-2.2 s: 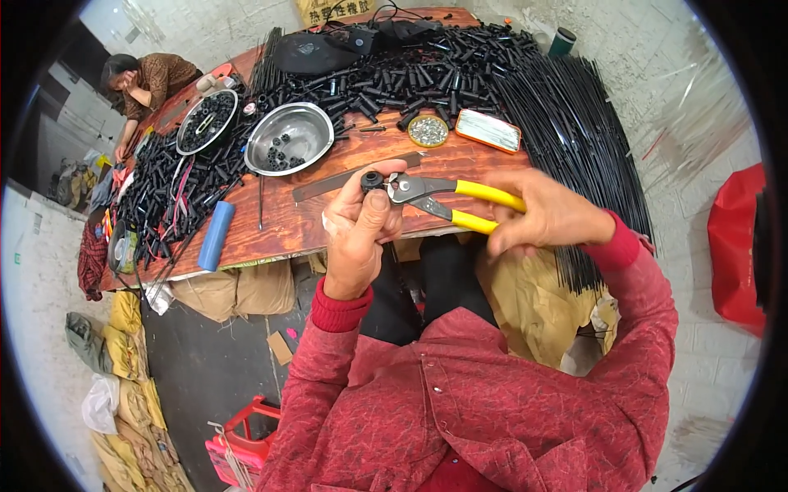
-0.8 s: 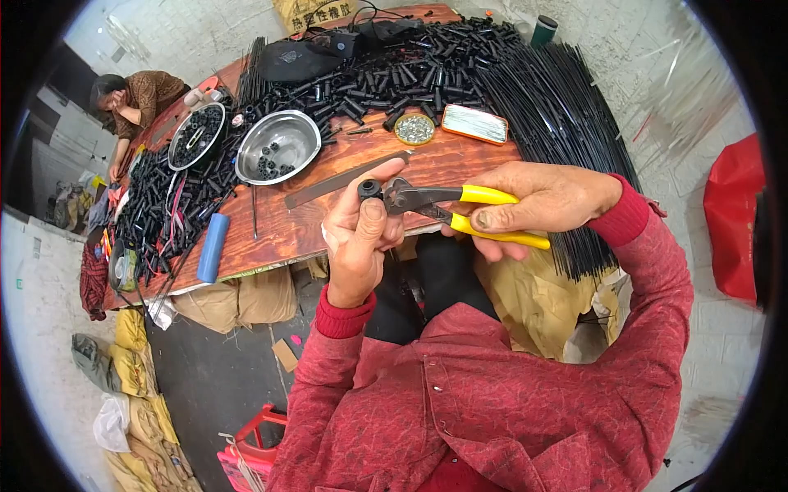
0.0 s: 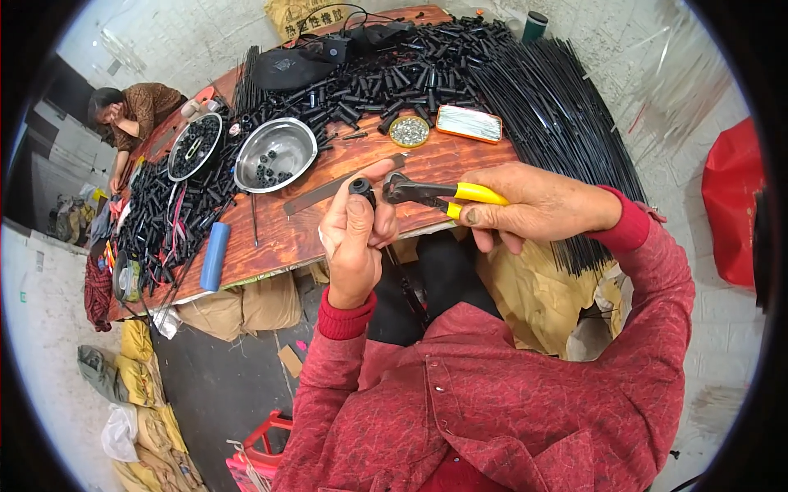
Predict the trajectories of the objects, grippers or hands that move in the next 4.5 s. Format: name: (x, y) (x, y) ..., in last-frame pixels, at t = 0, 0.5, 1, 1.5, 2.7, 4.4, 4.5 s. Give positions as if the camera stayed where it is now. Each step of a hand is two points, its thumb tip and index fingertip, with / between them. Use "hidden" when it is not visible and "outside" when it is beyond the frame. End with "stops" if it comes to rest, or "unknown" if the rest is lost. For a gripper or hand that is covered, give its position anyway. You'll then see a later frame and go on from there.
yellow-handled pliers: (456, 199) (430, 116) (395, 128) (394, 128) (381, 120) stops
black umbrella rib assembly: (393, 261) (361, 244) (350, 224) (353, 223) (377, 229) hidden (378, 235)
left hand: (355, 198)/(381, 162) (309, 190)/(330, 159) (294, 181)/(318, 156) (297, 179)/(319, 154) (347, 163)/(358, 135) unknown
right hand: (466, 212)/(471, 221) (434, 134)/(443, 136) (405, 132)/(411, 129) (405, 133)/(410, 127) (370, 151)/(357, 152) (363, 155)/(351, 157) (364, 155)/(358, 159)

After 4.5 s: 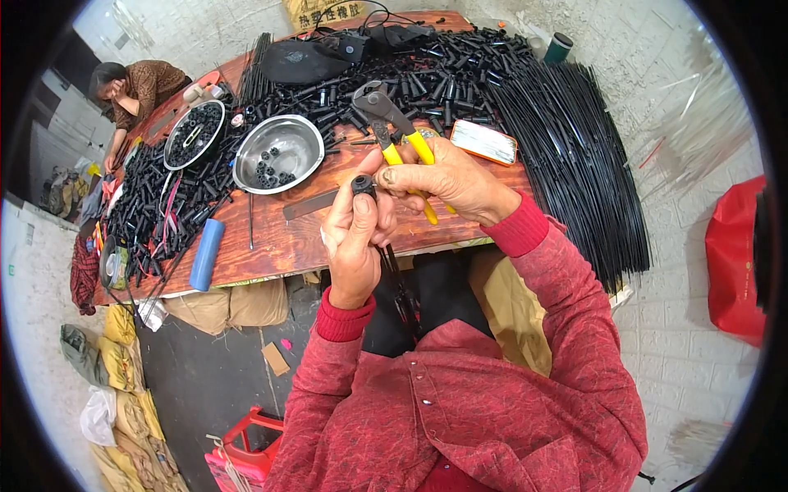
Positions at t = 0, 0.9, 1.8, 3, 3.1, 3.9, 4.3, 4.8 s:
yellow-handled pliers: (401, 144) (400, 145) (399, 144) (435, 198) (435, 198) (418, 187) stops
black umbrella rib assembly: (390, 263) (390, 263) (390, 260) (384, 268) (384, 268) (380, 271) (364, 264) (373, 274)
left hand: (362, 195)/(372, 154) (362, 196)/(371, 156) (364, 193)/(367, 153) (359, 196)/(379, 171) (358, 196)/(378, 172) (349, 187)/(359, 161) (313, 188)/(346, 156) (329, 200)/(363, 175)
right hand: (384, 177)/(374, 177) (382, 181)/(366, 176) (379, 176)/(377, 180) (433, 211)/(439, 225) (433, 211)/(438, 225) (418, 202)/(435, 192) (418, 204)/(411, 180) (429, 195)/(437, 176)

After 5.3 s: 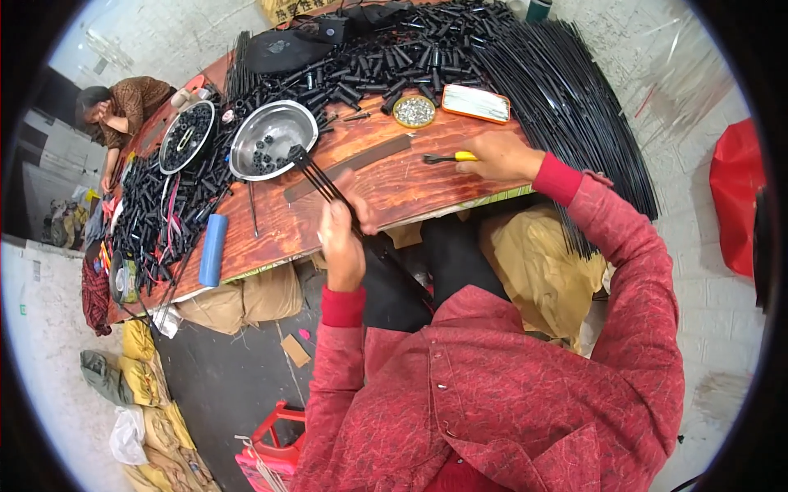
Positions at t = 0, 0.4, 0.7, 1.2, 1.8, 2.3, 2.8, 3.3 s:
yellow-handled pliers: (461, 156) (476, 157) stops
black umbrella rib assembly: (364, 230) (369, 227) (329, 209) (329, 216) (373, 243) (370, 239) (349, 219) (382, 172)
left hand: (338, 202)/(351, 174) (368, 227)/(384, 217) (298, 204)/(316, 177) (280, 213)/(295, 176) (267, 205)/(276, 192) (264, 202)/(271, 199) (319, 202)/(315, 191) (341, 196)/(339, 185)
right hand: (460, 168)/(471, 157) (481, 165)/(480, 146) (430, 221)/(420, 199) (405, 260)/(404, 256) (399, 219)/(389, 265) (397, 238)/(393, 264) (401, 254)/(410, 257) (418, 204)/(414, 197)

